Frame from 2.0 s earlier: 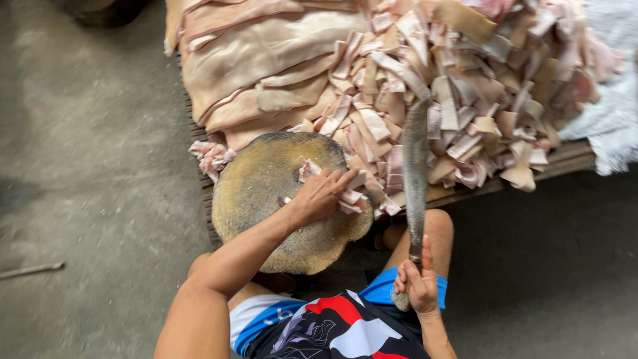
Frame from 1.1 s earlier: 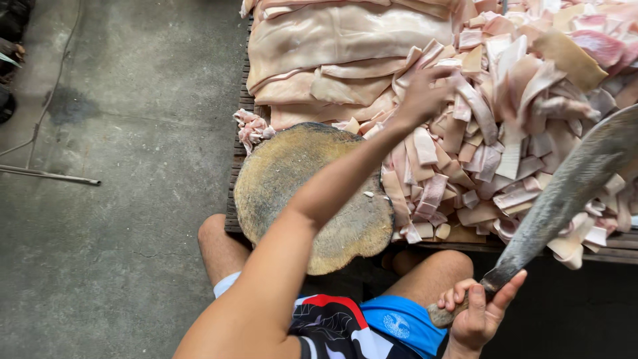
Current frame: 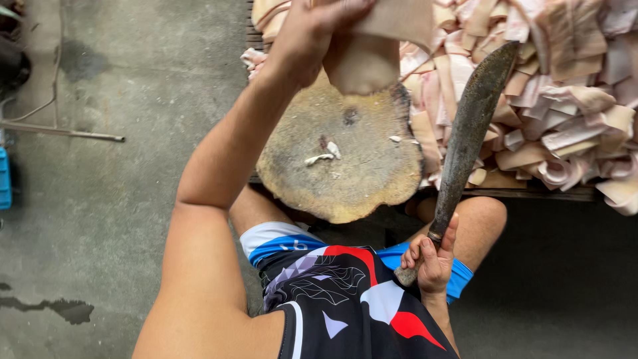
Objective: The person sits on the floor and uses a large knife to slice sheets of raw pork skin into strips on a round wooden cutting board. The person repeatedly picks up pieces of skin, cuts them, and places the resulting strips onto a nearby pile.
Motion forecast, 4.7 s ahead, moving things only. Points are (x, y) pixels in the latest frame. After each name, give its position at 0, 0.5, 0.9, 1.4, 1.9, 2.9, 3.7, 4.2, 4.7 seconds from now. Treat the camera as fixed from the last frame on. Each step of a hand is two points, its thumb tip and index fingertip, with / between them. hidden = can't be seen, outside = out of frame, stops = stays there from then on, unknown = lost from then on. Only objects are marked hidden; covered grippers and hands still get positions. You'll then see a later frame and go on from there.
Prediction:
large machete knife: (463, 150) (413, 157) (434, 166) (432, 162) (448, 157) (411, 163) (405, 161) stops
pinkish tapered piece of pork skin: (361, 65) (300, 145) stops
rectangular pork skin sheet with white underside: (394, 20) (343, 92) stops
small white fat scraps: (324, 155) (324, 155) (329, 162) (337, 158) (349, 136) (325, 151) (342, 150) (346, 136) (271, 52)
left hand: (360, 14)/(363, 4) (316, 171)/(317, 153) (325, 166)/(332, 151) (332, 163)/(349, 143) (350, 134)/(349, 138) (323, 157)/(325, 147) (342, 158)/(347, 146) (351, 144)/(351, 140) (268, 45)/(274, 35)
right hand: (426, 244)/(456, 218) (395, 243)/(418, 214) (408, 249)/(435, 221) (406, 245)/(434, 217) (414, 244)/(443, 217) (394, 243)/(418, 212) (392, 237)/(412, 209) stops

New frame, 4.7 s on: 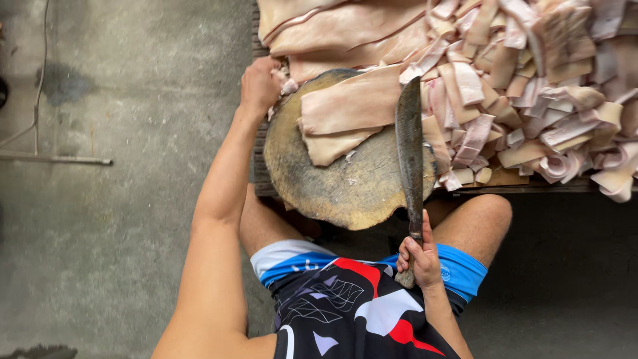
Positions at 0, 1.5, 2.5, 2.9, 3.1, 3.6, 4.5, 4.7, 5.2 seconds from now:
large machete knife: (411, 168) (416, 167) (367, 163) (567, 179) (372, 171) (495, 159) (351, 168) (484, 153) (367, 173)
pinkish tapered piece of pork skin: (336, 141) (336, 141) (329, 169) (329, 168) (331, 174) (328, 169) (322, 174) stops
left hand: (272, 68)/(277, 60) (357, 88)/(364, 81) (305, 171)/(299, 157) (304, 173)/(296, 157) (305, 177)/(295, 154) (302, 174)/(295, 158) (307, 177)/(302, 163) (309, 176)/(303, 162) (307, 171)/(303, 160)
right hand: (408, 240)/(424, 210) (418, 227)/(417, 206) (382, 234)/(387, 204) (432, 280)/(419, 257) (392, 235)/(396, 208) (444, 287)/(471, 259) (373, 234)/(374, 203) (431, 278)/(445, 253) (390, 236)/(393, 210)

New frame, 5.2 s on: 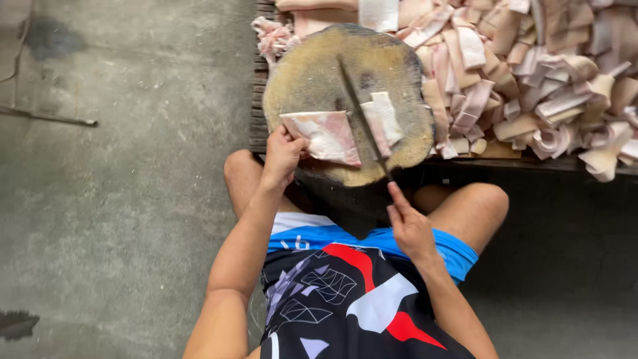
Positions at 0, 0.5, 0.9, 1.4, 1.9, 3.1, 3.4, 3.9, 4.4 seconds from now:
large machete knife: (370, 140) (396, 110) (382, 107) (385, 93) (362, 141) (554, 207) (368, 139) (439, 86) (358, 101)
pinkish tapered piece of pork skin: (325, 137) (345, 124) (340, 126) (332, 126) (329, 129) (337, 125) (330, 131) stops
bunch of pink-white pork skin strips: (382, 124) (412, 95) (404, 96) stops
left hand: (308, 138)/(304, 127) (332, 112)/(335, 94) (319, 130)/(315, 120) (315, 126)/(311, 120) (315, 129)/(312, 119) (321, 136)/(322, 142) (320, 134)/(322, 140) (311, 137)/(312, 137) (310, 133)/(310, 132)
right hand: (388, 202)/(393, 176) (399, 176)/(411, 148) (391, 188)/(400, 158) (401, 209)/(417, 172) (377, 206)/(381, 177) (422, 233)/(447, 214) (380, 213)/(387, 182) (428, 219)/(455, 181) (377, 201)/(384, 172)

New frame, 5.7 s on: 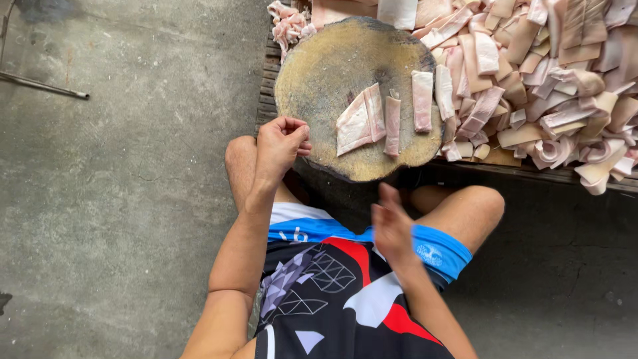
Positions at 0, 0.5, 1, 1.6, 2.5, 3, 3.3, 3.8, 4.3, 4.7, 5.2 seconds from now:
large machete knife: hidden (383, 131) (385, 145) (369, 170) (363, 143) (369, 146) (400, 102) (418, 102) (473, 93) (351, 130) (493, 132)
pinkish tapered piece of pork skin: (359, 122) (362, 116) (375, 126) (355, 130) (314, 129) (335, 135) (334, 130) (353, 134) (336, 127) (336, 127) (383, 136)
bunch of pink-white pork skin strips: (422, 102) (422, 102) (422, 102) (422, 102) (422, 102) (422, 102) (422, 102) (422, 102) (422, 102) (422, 102) (403, 112)
left hand: (307, 126)/(307, 126) (360, 127)/(342, 104) (347, 126)/(344, 114) (339, 131)/(338, 122) (302, 128)/(309, 127) (326, 124)/(325, 116) (297, 135)/(293, 122) (363, 118)/(356, 113) (283, 127)/(279, 124) (314, 137)/(305, 126) (358, 163)/(418, 123)
right hand: (367, 201)/(375, 174) (383, 220)/(393, 190) (398, 228)/(405, 200) (391, 257)/(394, 227) (375, 208)/(382, 180) (375, 222)/(384, 192) (400, 227)/(421, 191) (410, 218)/(432, 185) (409, 230)/(446, 209) (372, 203)/(377, 174) (457, 225)/(486, 198)

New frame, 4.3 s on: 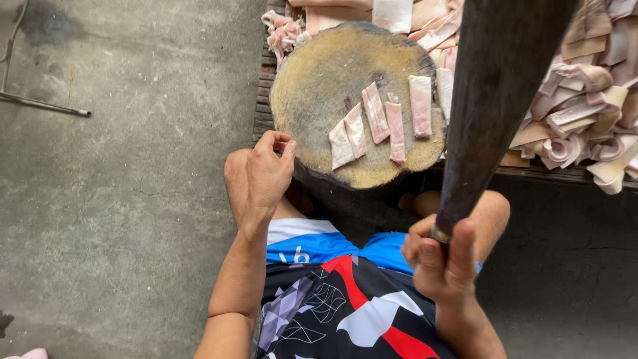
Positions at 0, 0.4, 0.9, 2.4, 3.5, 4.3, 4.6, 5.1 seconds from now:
large machete knife: (488, 110) (360, 143) (508, 143) (491, 158) (437, 133) (424, 107) (371, 148) (495, 112)
pinkish tapered piece of pork skin: (347, 139) (347, 139) (394, 152) hidden hidden hidden hidden hidden
rectangular pork skin sheet with white underside: (392, 14) (392, 14) (392, 14) (376, 34) (361, 131) (333, 152) (330, 154) (328, 148)
bunch of pink-white pork skin strips: (397, 118) (397, 118) (417, 123) (526, 36) hidden hidden hidden hidden
left hand: (291, 142)/(287, 140) (322, 151)/(313, 140) (367, 177)/(429, 135) (379, 10)/outside (325, 128)/(323, 97) (301, 152)/(300, 135) (298, 152)/(297, 136) (304, 145)/(303, 130)
right hand: (422, 251)/(463, 231) (384, 217)/(388, 187) (473, 241)/(504, 212) (461, 233)/(488, 210) (432, 206)/(450, 176) (419, 238)/(442, 206) (386, 223)/(393, 202) (432, 244)/(470, 229)

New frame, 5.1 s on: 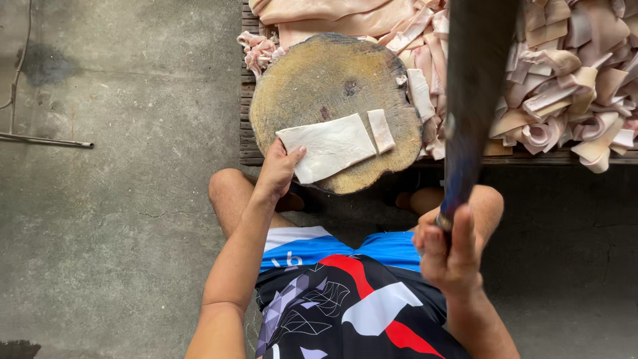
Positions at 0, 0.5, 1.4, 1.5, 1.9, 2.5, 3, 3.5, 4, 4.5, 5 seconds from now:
large machete knife: (473, 100) (384, 99) (367, 149) (364, 145) (384, 115) (353, 147) (356, 148) (347, 137) (330, 156) (384, 115) (353, 132)
rectangular pork skin sheet with white underside: (327, 148) (324, 147) (320, 154) (323, 149) (331, 152) (324, 149) (318, 152) (317, 148) (313, 158) (319, 151) (326, 150)
left hand: (305, 147)/(302, 133) (307, 148)/(305, 133) (304, 151)/(305, 138) (306, 151)/(307, 139) (311, 152)/(311, 147) (309, 148)/(310, 143) (303, 150)/(304, 144) (298, 155)/(289, 145) (296, 150)/(294, 145) (282, 146)/(286, 140) (322, 150)/(315, 130)
right hand: (428, 228)/(458, 209) (403, 208)/(413, 169) (380, 219)/(392, 183) (378, 217)/(391, 182) (402, 238)/(418, 209) (374, 217)/(378, 187) (370, 219)/(383, 184) (378, 223)/(381, 192) (359, 220)/(353, 195) (385, 248)/(402, 228) (382, 223)/(389, 191)

